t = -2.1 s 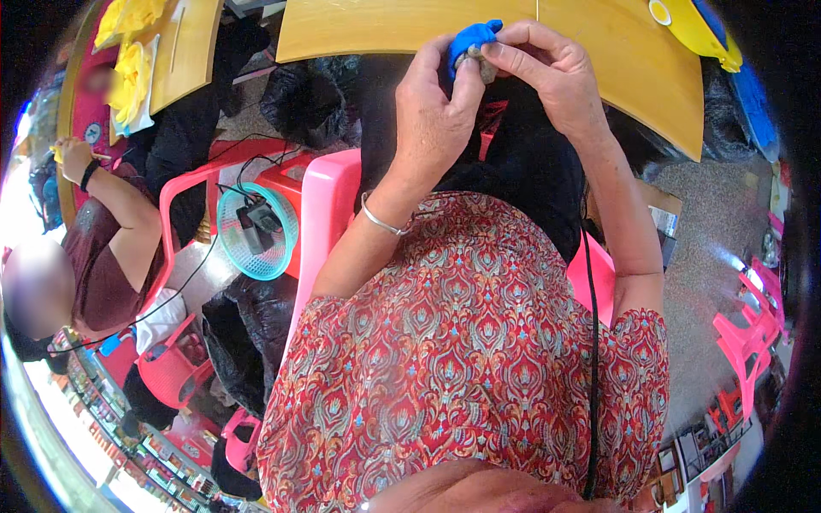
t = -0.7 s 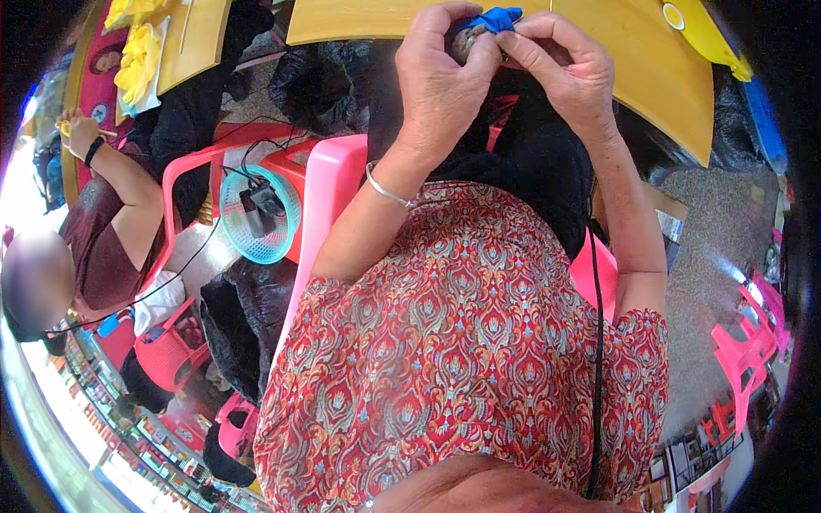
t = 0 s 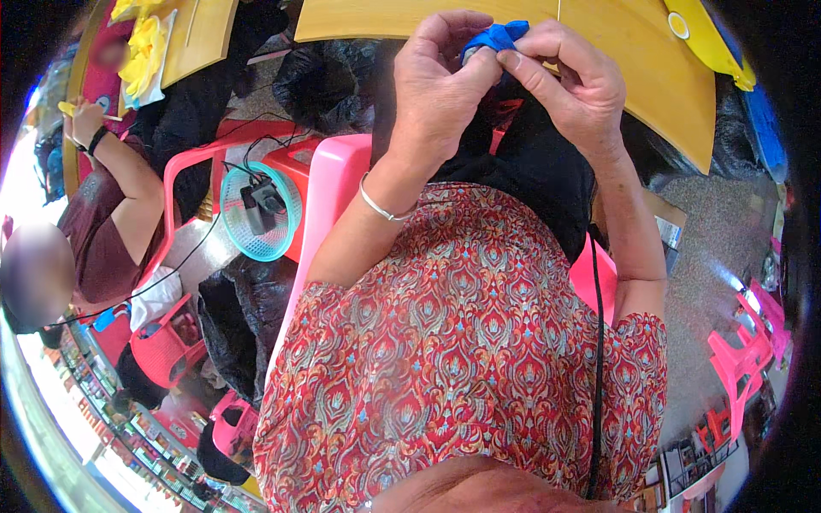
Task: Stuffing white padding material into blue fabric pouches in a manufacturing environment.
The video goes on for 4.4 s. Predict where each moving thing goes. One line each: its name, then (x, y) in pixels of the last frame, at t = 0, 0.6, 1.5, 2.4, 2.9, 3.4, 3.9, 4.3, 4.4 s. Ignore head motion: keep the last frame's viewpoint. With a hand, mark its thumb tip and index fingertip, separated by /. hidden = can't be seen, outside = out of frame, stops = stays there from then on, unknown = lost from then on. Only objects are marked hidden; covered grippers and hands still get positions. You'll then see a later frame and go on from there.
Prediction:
blue fabric pouch: (496, 38) (516, 29) (503, 50) (482, 59) (480, 41) (470, 38) (483, 47) (469, 45) (458, 50)
white padding wad: (472, 55) (495, 42) (505, 36) hidden hidden hidden hidden (480, 37) (466, 40)
left hand: (503, 49)/(485, 20) (494, 49)/(487, 17) (488, 61)/(476, 29) (462, 52)/(472, 26) (463, 50)/(472, 28) (479, 51)/(473, 28) (515, 72)/(505, 31) (442, 32)/(481, 15) (433, 39)/(470, 13)
right hand: (513, 61)/(512, 53) (548, 40)/(539, 31) (522, 67)/(519, 21) (495, 90)/(492, 53) (505, 72)/(509, 46) (483, 84)/(487, 29) (514, 86)/(487, 40) (498, 67)/(495, 23) (495, 99)/(489, 64)

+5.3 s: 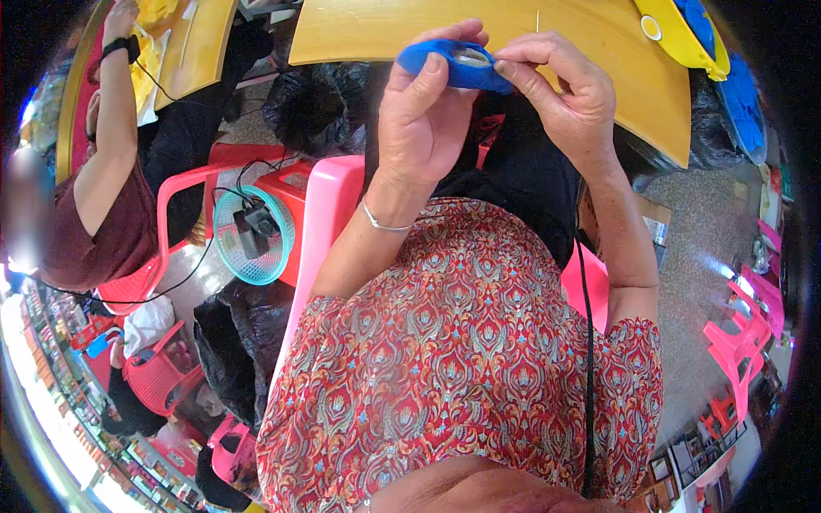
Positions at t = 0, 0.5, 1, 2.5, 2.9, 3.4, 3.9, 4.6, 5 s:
blue fabric pouch: (457, 67) (460, 58) (463, 61) (477, 84) (474, 94) (476, 104) (490, 114) (479, 94) (488, 97)
white padding wad: (471, 56) (467, 47) (477, 52) (487, 80) (487, 94) (494, 107) (502, 115) hidden hidden
left hand: (430, 53)/(451, 25) (427, 41)/(445, 19) (429, 49)/(451, 25) (450, 51)/(494, 72) (454, 58)/(491, 88) (470, 66)/(497, 94) (480, 80)/(502, 94) (481, 88)/(478, 73) (486, 93)/(481, 74)
right hand: (505, 71)/(505, 56) (500, 54)/(504, 43) (496, 68)/(498, 52) (512, 67)/(510, 59) (505, 96)/(501, 78) (526, 100)/(520, 85) (527, 119)/(532, 111) (506, 113)/(508, 103) (498, 122)/(493, 95)

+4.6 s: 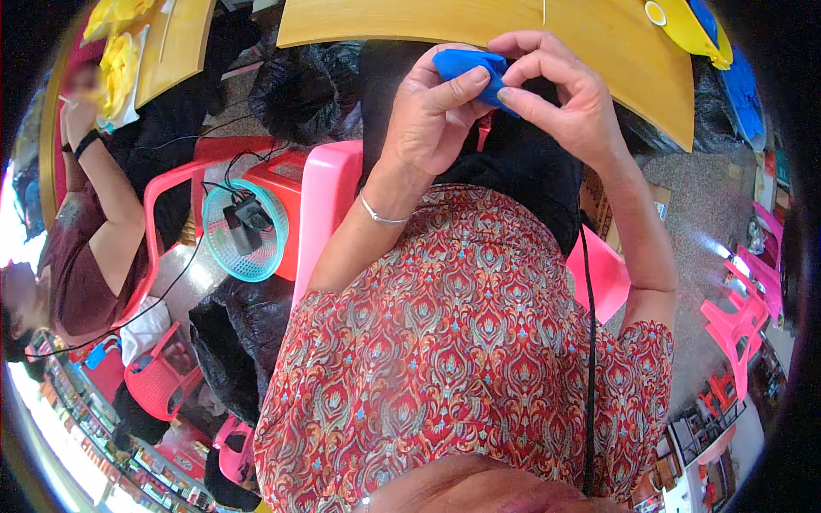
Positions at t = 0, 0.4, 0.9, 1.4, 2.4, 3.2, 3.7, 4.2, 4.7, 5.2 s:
blue fabric pouch: (477, 76) (488, 79) (488, 82) (493, 78) (513, 74) (523, 65) (538, 67) (570, 43) hidden hidden
left hand: (480, 70)/(475, 52) (486, 75)/(479, 54) (497, 85)/(496, 68) (466, 62)/(472, 45) (497, 71)/(495, 58) (519, 67)/(512, 55) (529, 63)/(521, 56) (541, 22)/(543, 25) (492, 24)/outside (472, 54)/(458, 4)
right hand: (507, 97)/(510, 85) (499, 106)/(492, 76) (511, 103)/(523, 90) (514, 99)/(519, 77) (536, 69)/(524, 61) (539, 80)/(531, 54) (551, 79)/(546, 61) (590, 57)/(578, 42) unknown

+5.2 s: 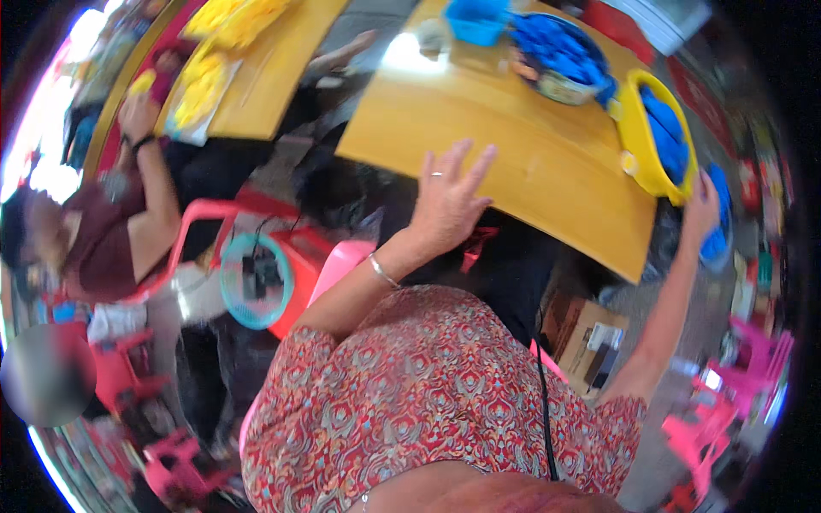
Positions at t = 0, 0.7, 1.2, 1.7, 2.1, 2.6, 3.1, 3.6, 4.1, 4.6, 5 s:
yellow wheeled plastic tub: (655, 136) (647, 135) (665, 141) (622, 107) (345, 109) (230, 165) (192, 201) (230, 215) (231, 282) (220, 300) (242, 304)
large black plastic bag: (212, 385) (212, 385) (212, 385) (212, 385) (212, 385) (212, 385) (212, 385) (212, 385) (238, 369) stops
left hand: (482, 186)/(481, 148) (483, 221)/(475, 214) (383, 210)/(377, 204) (353, 188)/(342, 146) (239, 160)/(265, 142) (172, 226)/(188, 213) (166, 266)/(170, 257) (180, 345)/(150, 348) (185, 347)/(190, 349) (180, 345)/(185, 346) (178, 347)/(183, 345)
right hand: (695, 177)/(703, 174) (686, 165)/(662, 178) (684, 176)/(666, 177) (679, 169)/(655, 155) (492, 88)/(475, 73) (320, 118)/(315, 119) (235, 124)/(237, 143) (245, 167)/(251, 170) (227, 240)/(234, 246) (197, 299)/(200, 273) (221, 310)/(224, 279)

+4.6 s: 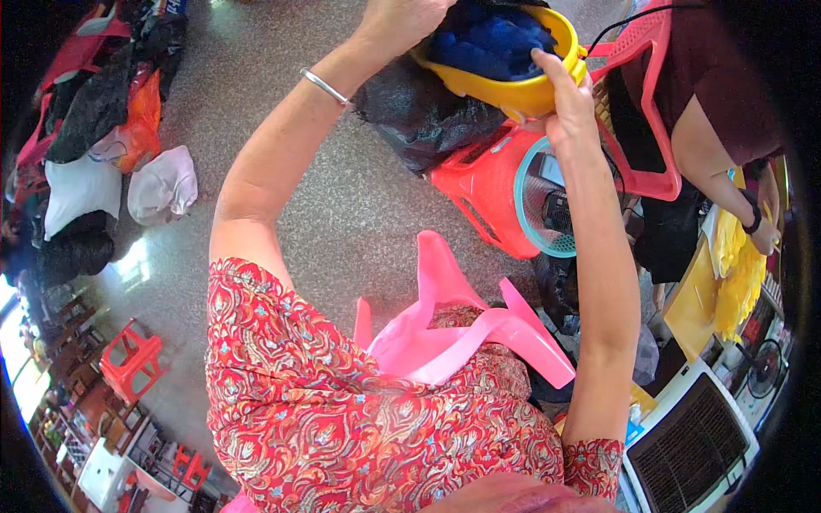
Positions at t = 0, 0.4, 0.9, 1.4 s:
yellow wheeled plastic tub: (500, 58) (478, 78) (461, 45) (466, 55)
right hand: (536, 55)/(558, 58) (495, 68)/(525, 70) (439, 64)/(484, 4) (453, 81)/(480, 14)

